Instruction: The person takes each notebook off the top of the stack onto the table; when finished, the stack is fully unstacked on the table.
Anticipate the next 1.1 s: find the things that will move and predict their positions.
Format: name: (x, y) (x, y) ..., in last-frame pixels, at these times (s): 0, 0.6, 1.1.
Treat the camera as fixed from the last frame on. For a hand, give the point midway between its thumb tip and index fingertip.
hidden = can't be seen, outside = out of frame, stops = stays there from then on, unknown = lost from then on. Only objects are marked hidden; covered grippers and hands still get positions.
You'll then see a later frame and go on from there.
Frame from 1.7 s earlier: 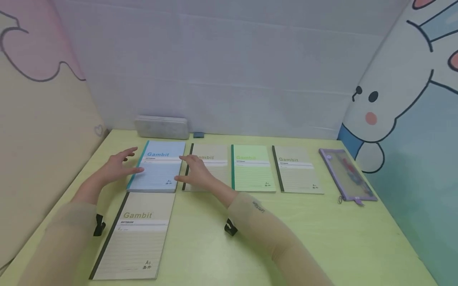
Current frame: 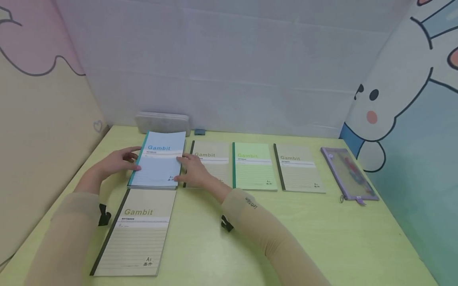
blue Gambit notebook: (158, 158) (163, 148) (173, 144)
left hand: (140, 157) (144, 145) (153, 143)
right hand: (174, 167) (180, 156) (192, 146)

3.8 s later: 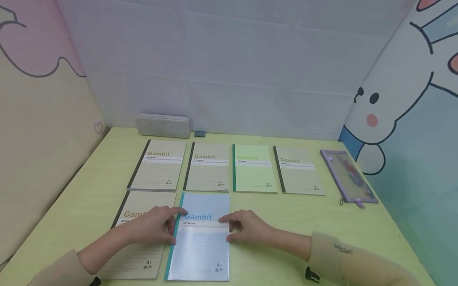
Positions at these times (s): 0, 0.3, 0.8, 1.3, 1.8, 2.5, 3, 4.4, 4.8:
left hand: (181, 228) (182, 225) (182, 216) (175, 181) (163, 158) (146, 153) (144, 159) (144, 159) (144, 152)
right hand: (222, 230) (221, 230) (219, 220) (208, 189) (193, 169) (182, 159) (179, 170) stops

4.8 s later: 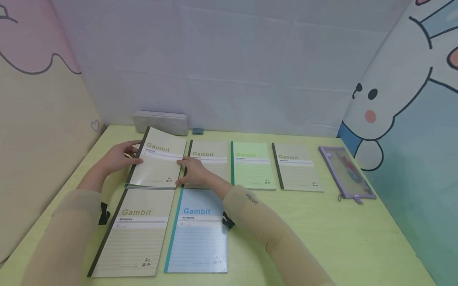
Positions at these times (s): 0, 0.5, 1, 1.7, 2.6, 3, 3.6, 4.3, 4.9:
beige Gambit notebook: (158, 157) (160, 152) (167, 142) (190, 132) (236, 147) (255, 169) (260, 205) (261, 227) (260, 232)
left hand: (141, 150) (142, 145) (149, 134) (170, 128) (212, 140) (232, 163) (241, 199) (242, 221) (241, 220)
right hand: (175, 171) (176, 164) (185, 151) (208, 138) (257, 145) (273, 164) (276, 198) (275, 221) (273, 218)

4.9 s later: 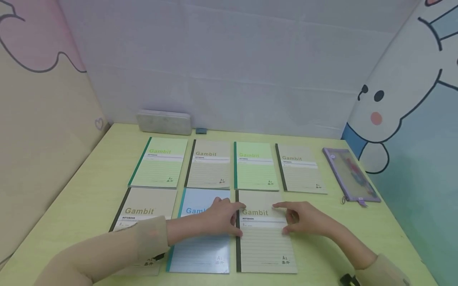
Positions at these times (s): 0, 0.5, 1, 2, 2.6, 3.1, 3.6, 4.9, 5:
left hand: (244, 221) (227, 197) (196, 169) (147, 150) (137, 159) (142, 160) (143, 160) (135, 154) (135, 152)
right hand: (276, 219) (266, 196) (241, 170) (183, 163) (170, 171) stops

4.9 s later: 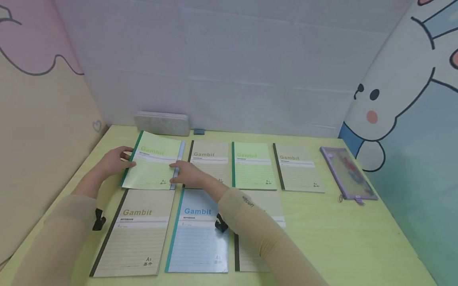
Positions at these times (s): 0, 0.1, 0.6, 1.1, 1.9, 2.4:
green Gambit notebook: (154, 160) (154, 159) (157, 153) (170, 140) (204, 123) (240, 124)
left hand: (133, 156) (132, 154) (138, 144) (149, 133) (182, 117) (215, 118)
right hand: (168, 173) (168, 173) (171, 164) (186, 144) (222, 125) (256, 126)

